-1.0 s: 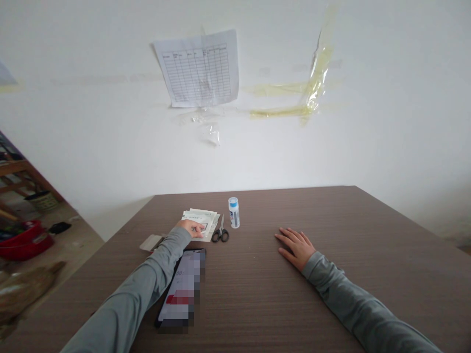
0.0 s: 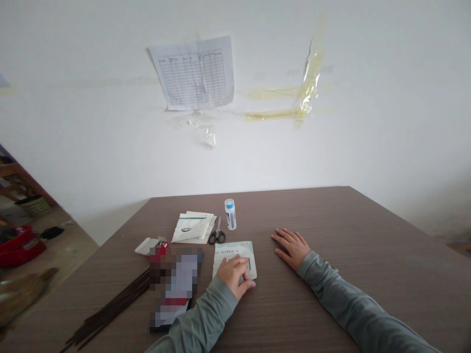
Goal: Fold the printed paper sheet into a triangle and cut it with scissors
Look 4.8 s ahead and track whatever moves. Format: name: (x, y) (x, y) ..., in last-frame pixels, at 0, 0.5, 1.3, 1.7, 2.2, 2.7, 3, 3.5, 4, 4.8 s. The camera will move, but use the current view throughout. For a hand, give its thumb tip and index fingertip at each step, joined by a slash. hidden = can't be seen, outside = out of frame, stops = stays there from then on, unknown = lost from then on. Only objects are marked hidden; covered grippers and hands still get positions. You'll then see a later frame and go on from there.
printed square paper sheet: (235, 259) (243, 263) (259, 271) (258, 272) (261, 273) (262, 273) (263, 271) (263, 270) (262, 269) (261, 262)
left hand: (245, 282)/(247, 282) (237, 258)/(241, 246) (250, 286)/(250, 259) (257, 279)/(254, 260) (251, 284)/(244, 252) (251, 283)/(237, 250) (239, 274)/(239, 245) (254, 290)/(253, 261) (250, 286)/(247, 265) (238, 270)/(238, 277)
right hand: (274, 249)/(268, 238) (260, 258)/(251, 243) (276, 277)/(261, 253) (267, 277)/(252, 257) (267, 282)/(263, 250) (268, 283)/(271, 246) (266, 284)/(272, 241) (271, 297)/(261, 259) (279, 281)/(266, 264) (274, 261)/(276, 269)

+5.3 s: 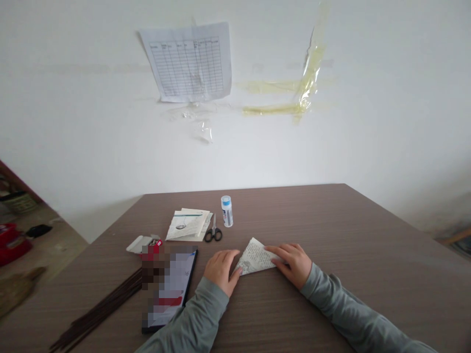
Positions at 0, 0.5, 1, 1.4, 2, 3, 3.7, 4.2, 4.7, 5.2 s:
left hand: (231, 266)/(240, 255) (238, 269)/(248, 263) (240, 266)/(247, 261) (238, 265)/(246, 259) (237, 265)/(246, 256) (238, 262)/(247, 255) (243, 258)/(252, 251) (249, 259)/(259, 248) (249, 261)/(258, 247) (253, 264)/(258, 247)

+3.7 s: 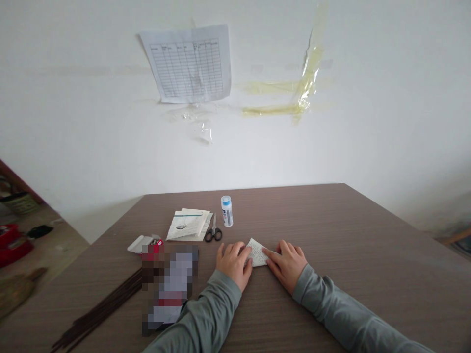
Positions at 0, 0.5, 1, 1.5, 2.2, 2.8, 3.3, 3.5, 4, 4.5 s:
left hand: (243, 258)/(251, 250) (248, 259)/(258, 247) (248, 260)/(257, 246) (252, 264)/(257, 247) (252, 265)/(257, 247) (253, 265)/(258, 247) (252, 264)/(258, 247) (252, 265)/(258, 248) (253, 265)/(257, 247) (245, 265)/(252, 247)
right hand: (270, 257)/(261, 249) (268, 257)/(261, 249) (269, 258)/(262, 249) (269, 261)/(262, 251) (271, 262)/(264, 247) (289, 260)/(274, 241) (290, 257)/(272, 250) (285, 253)/(268, 248) (264, 261)/(255, 244) (264, 260)/(254, 244)

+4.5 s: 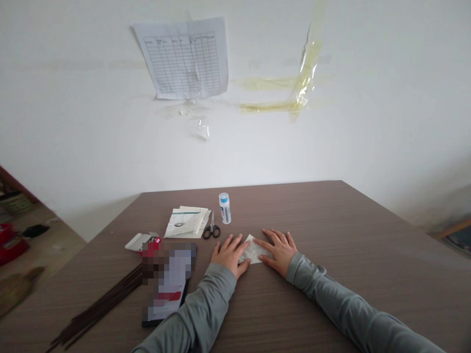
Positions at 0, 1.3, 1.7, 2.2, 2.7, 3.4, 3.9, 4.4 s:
left hand: (241, 260)/(249, 242) (217, 259)/(229, 242) (244, 261)/(248, 242) (246, 262)/(247, 241) (246, 261)/(248, 241) (246, 263)/(247, 240) stops
right hand: (260, 256)/(251, 240) (259, 257)/(250, 243) (259, 258)/(250, 244) (260, 259)/(252, 243) (270, 260)/(262, 245) (287, 259)/(270, 250) (263, 258)/(262, 248) (257, 260)/(253, 242)

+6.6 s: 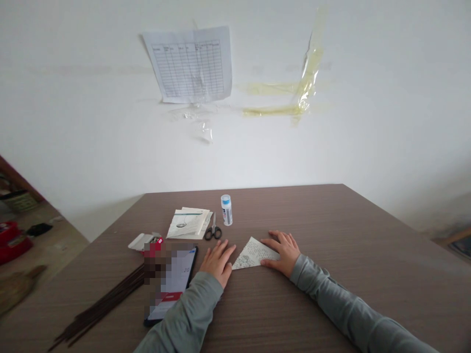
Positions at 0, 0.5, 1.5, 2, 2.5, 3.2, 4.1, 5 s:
printed square paper sheet: (253, 254) (253, 256) (253, 256) (253, 256) (253, 256) (256, 255) (261, 271) (261, 268)
left hand: (224, 264)/(234, 247) (234, 269)/(239, 250) (234, 271)/(241, 252) (234, 271)/(240, 252) (235, 270)/(240, 251) (232, 269)/(240, 251) (238, 277)/(242, 261) (241, 281)/(251, 262)
right hand: (262, 262)/(258, 242) (267, 256)/(262, 249) (267, 256)/(262, 248) (267, 258)/(260, 248) (269, 258)/(258, 249) (271, 251)/(268, 252) (275, 265)/(270, 261) (278, 250)/(266, 245)

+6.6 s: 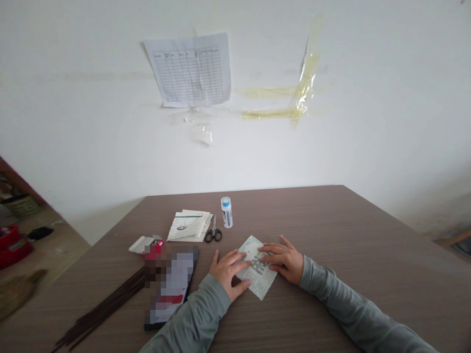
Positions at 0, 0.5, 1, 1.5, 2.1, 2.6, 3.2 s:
printed square paper sheet: (257, 267) (257, 266) (257, 266) (254, 261) (254, 253) stops
left hand: (246, 284)/(251, 263) (248, 296)/(250, 264) (250, 298)/(249, 264) (248, 290)/(248, 265) (240, 264)/(241, 266) (234, 258)/(243, 245) (235, 260)/(244, 255)
right hand: (269, 265)/(256, 264) (269, 283)/(259, 268) (267, 280)/(263, 274) (267, 268)/(269, 274) (268, 259)/(265, 257) (265, 260)/(259, 261) (267, 257)/(259, 255)

